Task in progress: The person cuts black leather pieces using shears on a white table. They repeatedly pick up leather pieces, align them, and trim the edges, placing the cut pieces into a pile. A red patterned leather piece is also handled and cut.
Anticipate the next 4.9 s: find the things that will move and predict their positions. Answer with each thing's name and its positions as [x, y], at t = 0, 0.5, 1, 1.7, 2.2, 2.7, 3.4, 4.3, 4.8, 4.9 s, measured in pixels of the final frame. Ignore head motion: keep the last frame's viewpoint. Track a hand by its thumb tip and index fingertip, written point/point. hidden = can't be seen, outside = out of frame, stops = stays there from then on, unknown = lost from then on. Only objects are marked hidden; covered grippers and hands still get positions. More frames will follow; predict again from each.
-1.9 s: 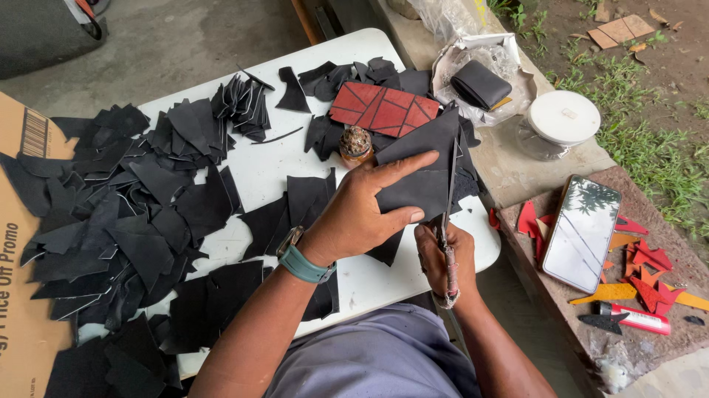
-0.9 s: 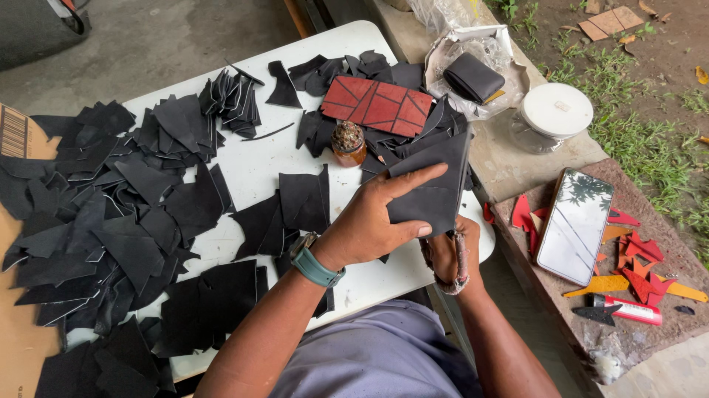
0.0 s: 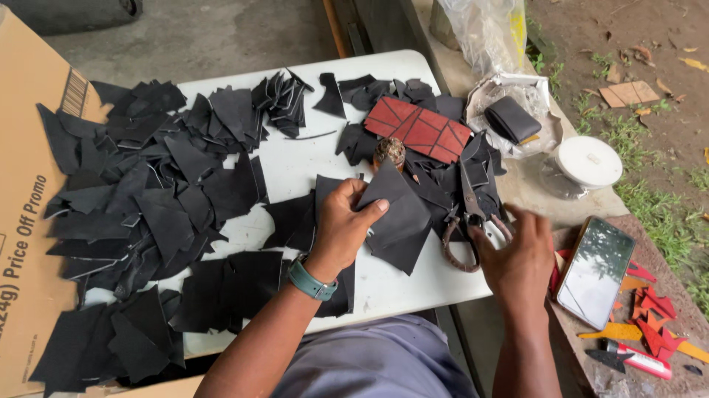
squarish black leather piece: [393, 207] [495, 201] [485, 217] [394, 130] [285, 52] [349, 119] [367, 70] [336, 136] stops
jagged-edged black leather piece: [402, 248] [402, 248] [415, 230] [248, 146] [235, 113] [301, 137] [295, 107] [301, 140] stops
left hand: [386, 203]/[381, 196] [411, 231]/[388, 205] [408, 237]/[398, 209] [252, 158]/[246, 145] [235, 123]/[235, 120] [296, 136]/[299, 134] [289, 102]/[286, 96] [297, 136]/[285, 127] [300, 137]/[284, 121] [300, 136]/[279, 114]
right hand: [467, 237]/[504, 211] [500, 214]/[505, 204] [500, 225]/[507, 213] [428, 119]/[428, 102] [309, 31]/[306, 25] [341, 109]/[338, 107] [369, 56]/[362, 60] [338, 132]/[333, 117] [337, 130]/[325, 106] [339, 127]/[320, 100]

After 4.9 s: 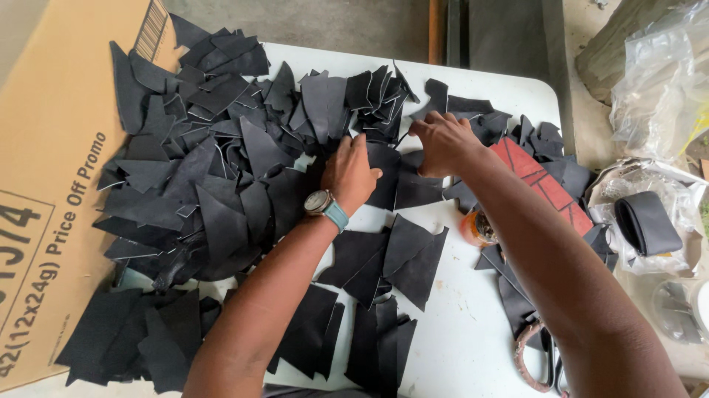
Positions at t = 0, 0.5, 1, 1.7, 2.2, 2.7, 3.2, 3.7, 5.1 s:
jagged-edged black leather piece: [382, 178] [366, 178] stops
overlapping black leather pieces with marked lines: [284, 216] [284, 216] [284, 216] [284, 216] [284, 216] [284, 216] [284, 216] [284, 216] [419, 325]
small stack of black leather pieces: [345, 291] [345, 291] [345, 291] [345, 291] [345, 291] [345, 291] [345, 291] [345, 291] [463, 348]
left hand: [379, 170]/[362, 137] [344, 218]/[332, 191] [320, 345]/[313, 312] [293, 343]/[292, 326] [330, 322]/[324, 299] [342, 301]/[339, 274] [244, 242]/[234, 219] [292, 186]/[291, 154] [428, 307]/[435, 272]
right hand: [425, 172]/[413, 131] [485, 173]/[502, 175] [499, 327]/[512, 354] [451, 348]/[455, 344] [452, 350]/[454, 346] [454, 325]/[460, 284] [457, 314]/[459, 292] [460, 312]/[457, 291] [516, 337]/[464, 306]

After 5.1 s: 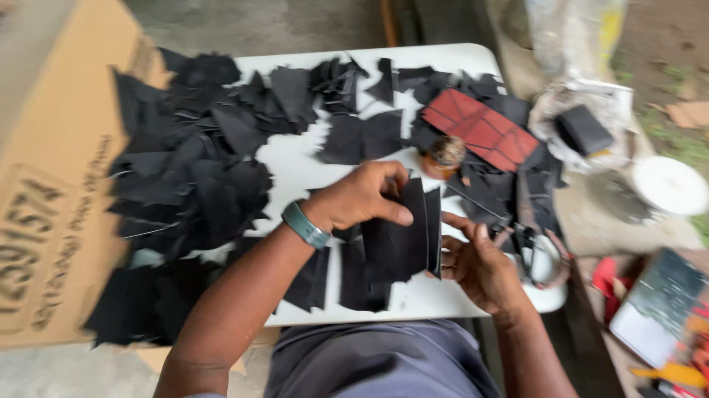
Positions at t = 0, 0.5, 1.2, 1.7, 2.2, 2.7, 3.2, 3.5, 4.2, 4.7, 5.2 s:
overlapping black leather pieces with marked lines: [399, 234] [481, 247] [489, 213] [480, 235] [470, 238] [462, 235] [467, 237] [467, 237] [467, 240] [459, 239] [457, 239]
small stack of black leather pieces: [427, 229] [417, 249] [434, 269] stops
left hand: [406, 223]/[407, 195] [428, 240]/[429, 211] [487, 218]/[478, 194] [469, 232]/[455, 214] [469, 228]/[472, 222] [456, 226]/[454, 214] [459, 231]/[469, 211] [462, 223]/[466, 217] [464, 227]/[464, 222] [450, 245]/[451, 226] [449, 245]/[442, 218]
right hand: [482, 230]/[439, 222] [486, 258]/[476, 243] [481, 233]/[486, 219] [483, 240]/[477, 212] [474, 238]/[483, 207] [482, 235]/[480, 220] [481, 235]/[483, 221] [480, 232]/[480, 214] [479, 234]/[480, 217] [465, 251]/[471, 221] [459, 252]/[467, 221]

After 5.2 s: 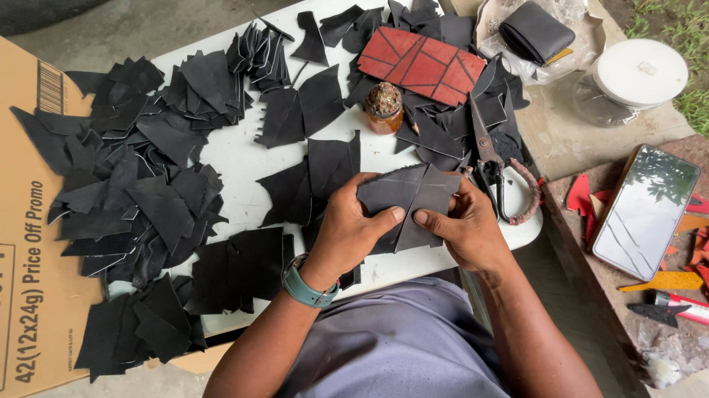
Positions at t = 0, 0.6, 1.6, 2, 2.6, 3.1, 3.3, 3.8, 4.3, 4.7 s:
overlapping black leather pieces with marked lines: [409, 203] [409, 204] [422, 187] [438, 196] [438, 175] [443, 170] [441, 169] [443, 176] [427, 163] [427, 166]
left hand: [400, 211]/[392, 183] [404, 200]/[403, 187] [406, 198]/[409, 179] [416, 208]/[421, 178] [422, 194]/[416, 169] [422, 219]/[420, 172] [424, 215]/[413, 171] [424, 212]/[415, 180] [417, 199]/[418, 183] [415, 193]/[417, 180]
right hand: [420, 215]/[426, 179] [423, 206]/[430, 176] [436, 210]/[454, 172] [439, 219]/[442, 178] [440, 221]/[448, 170] [448, 215]/[451, 172] [446, 216]/[449, 173] [441, 215]/[438, 203] [436, 193]/[431, 188] [429, 198]/[423, 191]

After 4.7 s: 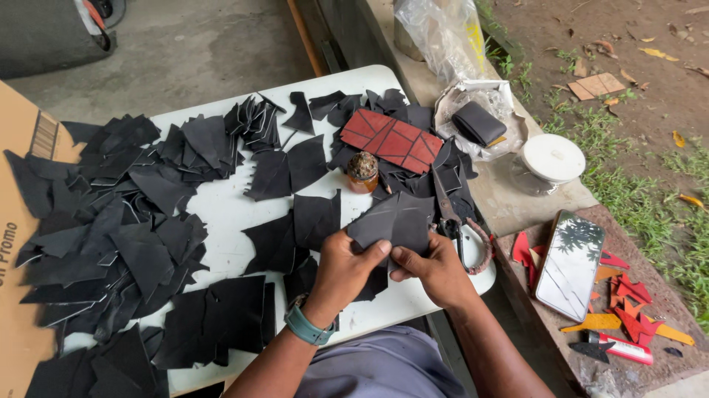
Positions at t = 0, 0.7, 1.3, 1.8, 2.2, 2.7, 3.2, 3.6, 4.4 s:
overlapping black leather pieces with marked lines: [394, 223] [440, 217] [422, 257] [417, 258] [407, 255] [408, 256] [428, 235] [428, 234] [454, 194]
small stack of black leather pieces: [373, 283] [373, 283] [351, 261] [340, 254] [348, 259] [354, 262] [362, 270] [371, 270] [371, 274]
left hand: [386, 246]/[387, 235] [358, 234]/[348, 207] [361, 244]/[363, 233] [351, 233]/[357, 225] [353, 241]/[355, 231] [356, 242]/[355, 234] [360, 243]/[363, 239] [364, 247]/[366, 246] [292, 192]/[294, 184]
right hand: [396, 251]/[390, 245] [445, 233]/[441, 224] [432, 257]/[439, 232] [427, 241]/[422, 231] [416, 240]/[415, 227] [418, 241]/[418, 228] [444, 221]/[444, 208] [446, 221]/[446, 210] [478, 188]/[486, 181]

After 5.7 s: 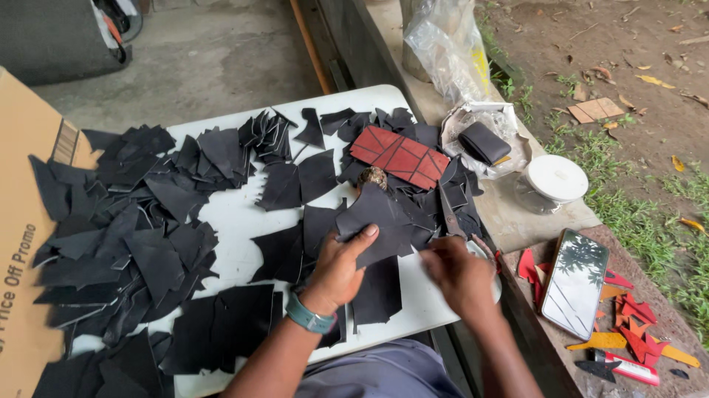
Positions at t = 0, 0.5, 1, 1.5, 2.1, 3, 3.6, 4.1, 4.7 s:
large shears with wrapped handles: [454, 227] [462, 239] [499, 233] [420, 254] [419, 249] [417, 241] stops
overlapping black leather pieces with marked lines: [374, 224] [366, 204] [377, 187] [379, 171] [382, 166] [387, 169] [381, 171] stops
left hand: [372, 229]/[381, 220] [358, 203]/[368, 201] [368, 186]/[377, 183] [366, 165]/[381, 163] [369, 163]/[383, 161] [377, 170]/[391, 167] [370, 171]/[381, 170] stops
right hand: [423, 258]/[431, 247] [466, 272]/[479, 257] [467, 278]/[474, 255] [399, 274]/[401, 271] [397, 272]/[403, 267] [399, 268]/[407, 265] [395, 271]/[403, 268] stops

